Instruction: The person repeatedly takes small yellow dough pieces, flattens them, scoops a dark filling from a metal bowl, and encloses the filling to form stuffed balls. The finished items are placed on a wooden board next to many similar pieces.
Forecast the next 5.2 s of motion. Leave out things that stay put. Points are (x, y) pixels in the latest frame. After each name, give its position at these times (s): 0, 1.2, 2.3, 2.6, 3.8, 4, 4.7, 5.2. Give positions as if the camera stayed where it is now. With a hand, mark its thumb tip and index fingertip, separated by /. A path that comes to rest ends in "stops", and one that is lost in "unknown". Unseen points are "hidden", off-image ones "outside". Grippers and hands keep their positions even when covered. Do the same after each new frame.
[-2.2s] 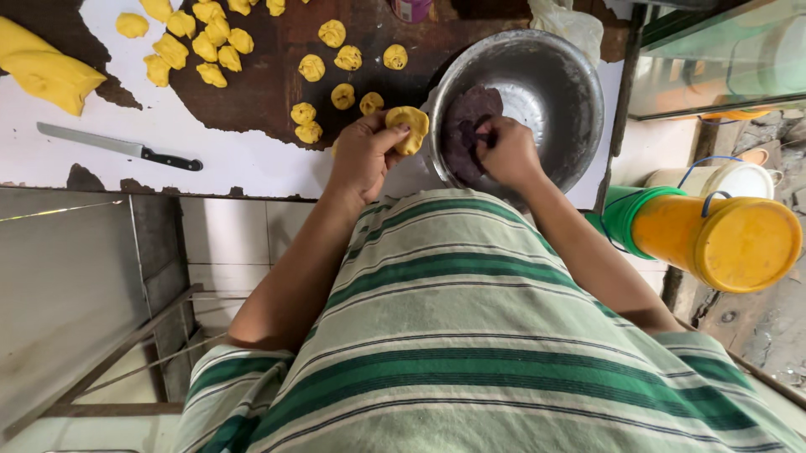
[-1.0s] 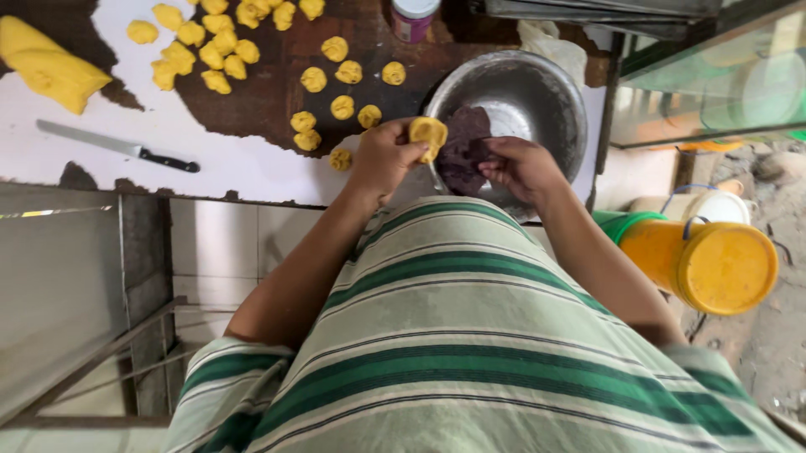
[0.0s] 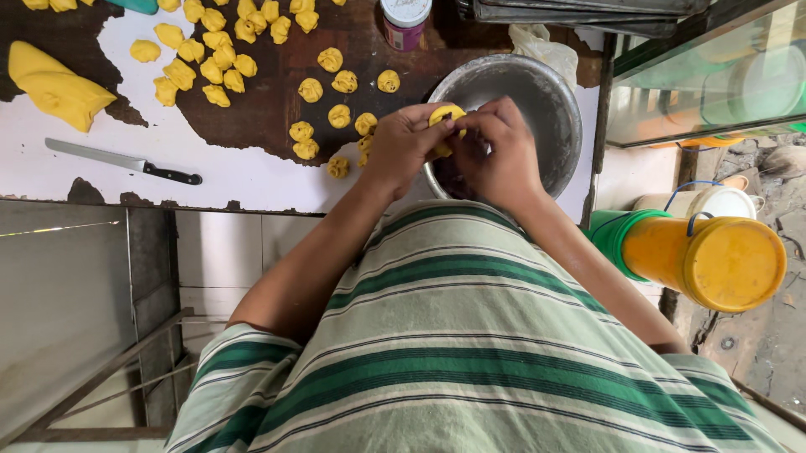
yellow dough piece: (446, 126) (445, 128) (390, 116) (364, 111) (373, 64) stops
yellow dough piece: hidden hidden hidden hidden outside (367, 11) (446, 110) (451, 121)
yellow dough piece: hidden hidden hidden hidden hidden outside (288, 80) (248, 116)
left hand: (449, 121)/(458, 109) (434, 130)/(447, 109) (390, 123)/(392, 107) (363, 122)/(364, 105) (355, 78)/(349, 60) (348, 43)/(336, 22) (298, 68)/(290, 64) (450, 103)/(452, 95)
right hand: (459, 140)/(458, 124) (465, 120)/(458, 115) (405, 129)/(405, 114) (374, 114)/(375, 98) outside (375, 25)/(381, 5) (463, 114)/(452, 102) (456, 123)/(472, 127)

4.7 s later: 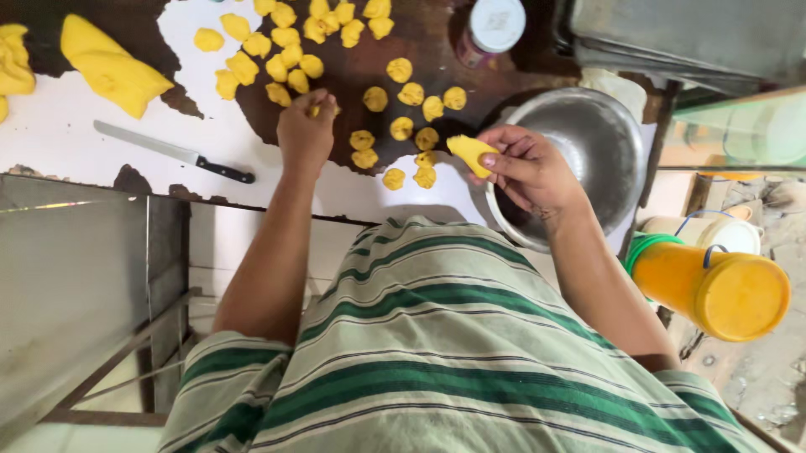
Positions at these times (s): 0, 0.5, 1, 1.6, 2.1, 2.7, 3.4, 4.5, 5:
yellow dough piece: (471, 154) (474, 161) (457, 164) (415, 169) (430, 166) (431, 169) (428, 172) (431, 162) (426, 157)
yellow dough piece: (320, 111) (273, 143) stops
small lump of dark purple filling: hidden hidden hidden hidden hidden (494, 170) hidden (434, 164) (428, 158)
left hand: (329, 96)/(320, 90) (475, 147)/(477, 138) (448, 171)/(454, 155) (403, 161)/(408, 154) (419, 156)/(427, 152) (422, 159)/(431, 154) (420, 162)/(427, 158) (428, 161)/(430, 142) (419, 152)/(426, 139)
right hand: (487, 160)/(478, 146) (478, 161)/(493, 166) (508, 144)/(485, 157) (463, 205)/(461, 184) (470, 192)/(471, 181) (488, 179)/(486, 160) (482, 184)/(482, 176) (492, 152)/(485, 134) (479, 180)/(487, 168)

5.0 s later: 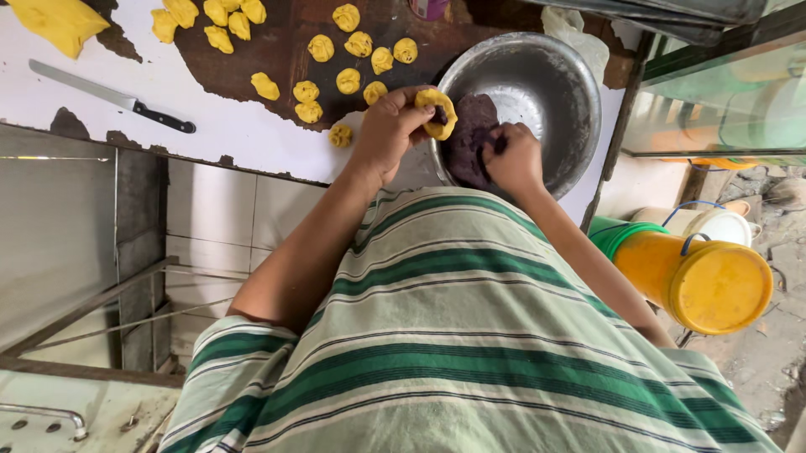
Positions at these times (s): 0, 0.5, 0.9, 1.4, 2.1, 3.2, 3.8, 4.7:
yellow dough piece: (436, 113) (440, 114) (451, 119) (465, 129) (428, 129) (318, 27) (289, 37) (289, 37)
yellow dough piece: (264, 86) (264, 86) (264, 86) (264, 86) (264, 86) (306, 65) (355, 70) (406, 106)
left hand: (430, 107)/(438, 93) (432, 106)/(441, 94) (438, 119)/(451, 94) (456, 130)/(467, 105) (425, 123)/(428, 111) (317, 81)/(313, 64) (363, 96)/(356, 71) (400, 101)/(406, 98)
right hand: (487, 146)/(497, 135) (487, 164)/(487, 157) (489, 129)/(477, 118) (475, 120)/(475, 112) (445, 129)/(442, 113) (367, 59)/(369, 55) (368, 86)/(366, 69) (497, 123)/(493, 122)

